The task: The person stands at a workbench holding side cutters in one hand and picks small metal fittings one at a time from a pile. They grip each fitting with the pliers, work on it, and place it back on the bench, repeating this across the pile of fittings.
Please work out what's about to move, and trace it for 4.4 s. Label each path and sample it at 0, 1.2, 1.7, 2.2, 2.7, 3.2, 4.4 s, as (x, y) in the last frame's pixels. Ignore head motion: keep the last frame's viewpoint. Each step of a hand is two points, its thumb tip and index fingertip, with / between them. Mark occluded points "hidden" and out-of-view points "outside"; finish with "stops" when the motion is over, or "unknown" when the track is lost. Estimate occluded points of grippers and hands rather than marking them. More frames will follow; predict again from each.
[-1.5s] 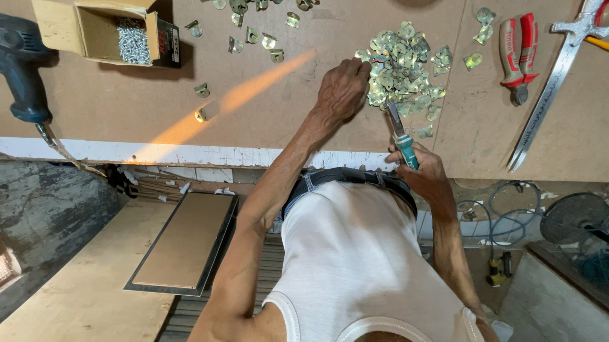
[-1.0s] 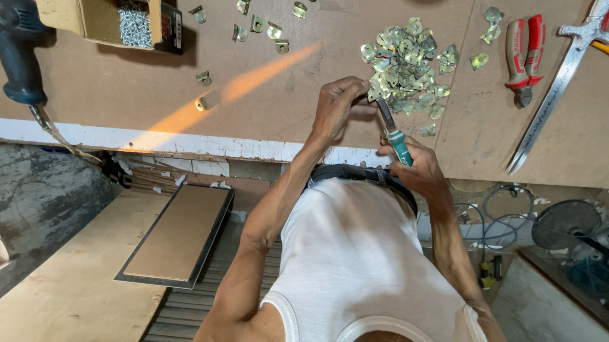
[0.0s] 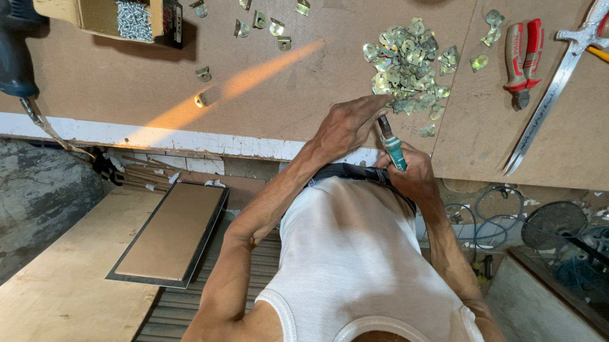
teal-handled pliers: (392, 144) (405, 119) (390, 127) (389, 125) (388, 122) (389, 124) (403, 121)
left hand: (379, 117)/(387, 98) (381, 73)/(380, 66) (366, 91)/(378, 90) (369, 85)/(376, 85) (372, 84)/(375, 93) (378, 102)/(381, 89) (382, 79)/(380, 65)
right hand: (393, 165)/(381, 163) (400, 139)/(394, 133) (392, 151)/(382, 140) (392, 141)/(383, 138) (391, 138)/(382, 133) (389, 135)/(383, 136) (399, 143)/(393, 133)

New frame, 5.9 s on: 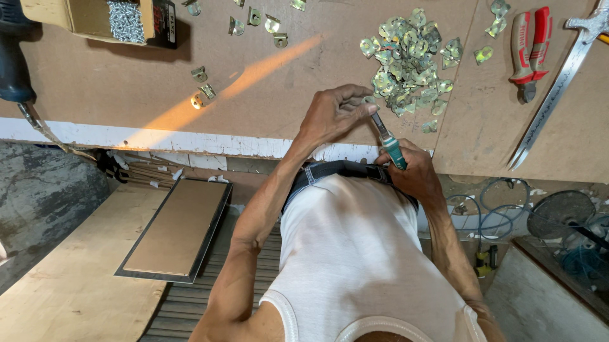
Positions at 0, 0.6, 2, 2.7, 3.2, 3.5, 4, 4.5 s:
teal-handled pliers: (390, 143) (381, 142) (398, 142) (392, 147) (393, 143) (392, 140) (377, 120) (381, 130)
small brass fitting: hidden hidden (378, 100) (369, 113) (382, 105) (357, 89) (320, 65) (341, 85)
small brass fitting: hidden hidden hidden hidden hidden hidden (353, 81) (358, 96)
left hand: (373, 110)/(371, 95) (359, 114)/(368, 100) (375, 89)/(374, 94) (373, 98)/(372, 103) (384, 114)/(386, 91) (375, 115)/(384, 93) (312, 62)/(318, 51) (335, 81)/(341, 76)
right hand: (394, 163)/(382, 159) (387, 165)/(375, 161) (398, 170)/(386, 157) (396, 169)/(385, 163) (393, 162)/(381, 159) (391, 166)/(380, 163) (382, 156)/(369, 144) (387, 160)/(377, 151)

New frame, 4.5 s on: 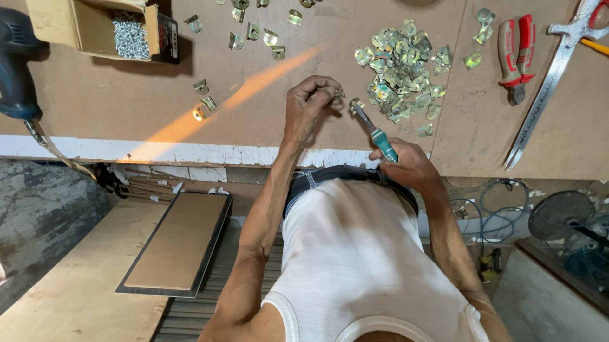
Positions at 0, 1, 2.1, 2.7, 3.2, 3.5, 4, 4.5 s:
teal-handled pliers: (379, 137) (342, 162) (375, 154) (373, 154) (378, 147) (385, 142) stops
small brass fitting: (339, 94) (287, 106) (316, 88) stops
small brass fitting: (355, 105) hidden (355, 119) (354, 118) (286, 87) (250, 70) stops
small brass fitting: hidden hidden hidden hidden hidden hidden (356, 79) (365, 104)
left hand: (333, 90)/(338, 86) (280, 91)/(281, 82) (353, 111)/(356, 105) (362, 127)/(364, 109) (301, 71)/(293, 50) (360, 70)/(344, 49) (350, 71)/(351, 74) (364, 89)/(364, 93)
right hand: (387, 166)/(376, 158) (335, 189)/(331, 176) (374, 176)/(364, 166) (375, 169)/(364, 168) (381, 174)/(367, 163) (384, 170)/(373, 160) (382, 170)/(372, 156) (383, 161)/(372, 150)

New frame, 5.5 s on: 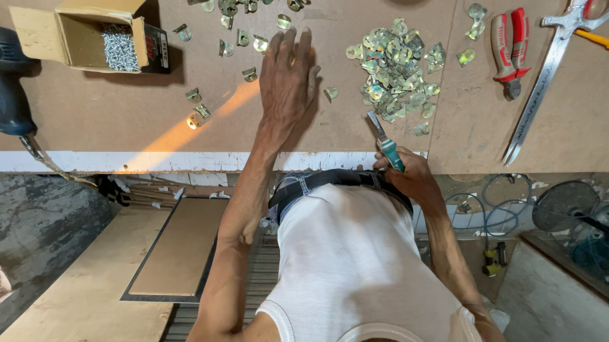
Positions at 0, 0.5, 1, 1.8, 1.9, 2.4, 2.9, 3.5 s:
teal-handled pliers: (387, 146) (398, 149) (389, 148) (389, 149) (388, 148) (370, 151) (402, 144) (412, 142)
small brass fitting: (306, 80) (275, 69) stops
small brass fitting: hidden hidden (363, 104) (369, 105) (369, 109) (316, 92) (265, 75) (265, 75)
left hand: (320, 63)/(313, 40) (356, 46)/(359, 37) (362, 96)/(368, 94) (372, 116)/(374, 103) (374, 122)/(374, 103) (340, 121)/(350, 104) (335, 97)/(335, 88) (374, 88)/(377, 82)
right hand: (389, 173)/(378, 164) (393, 180)/(384, 166) (391, 176)/(377, 162) (390, 166)/(378, 164) (390, 165)/(377, 164) (377, 173)/(367, 169) (398, 172)/(389, 161) (402, 170)/(394, 159)

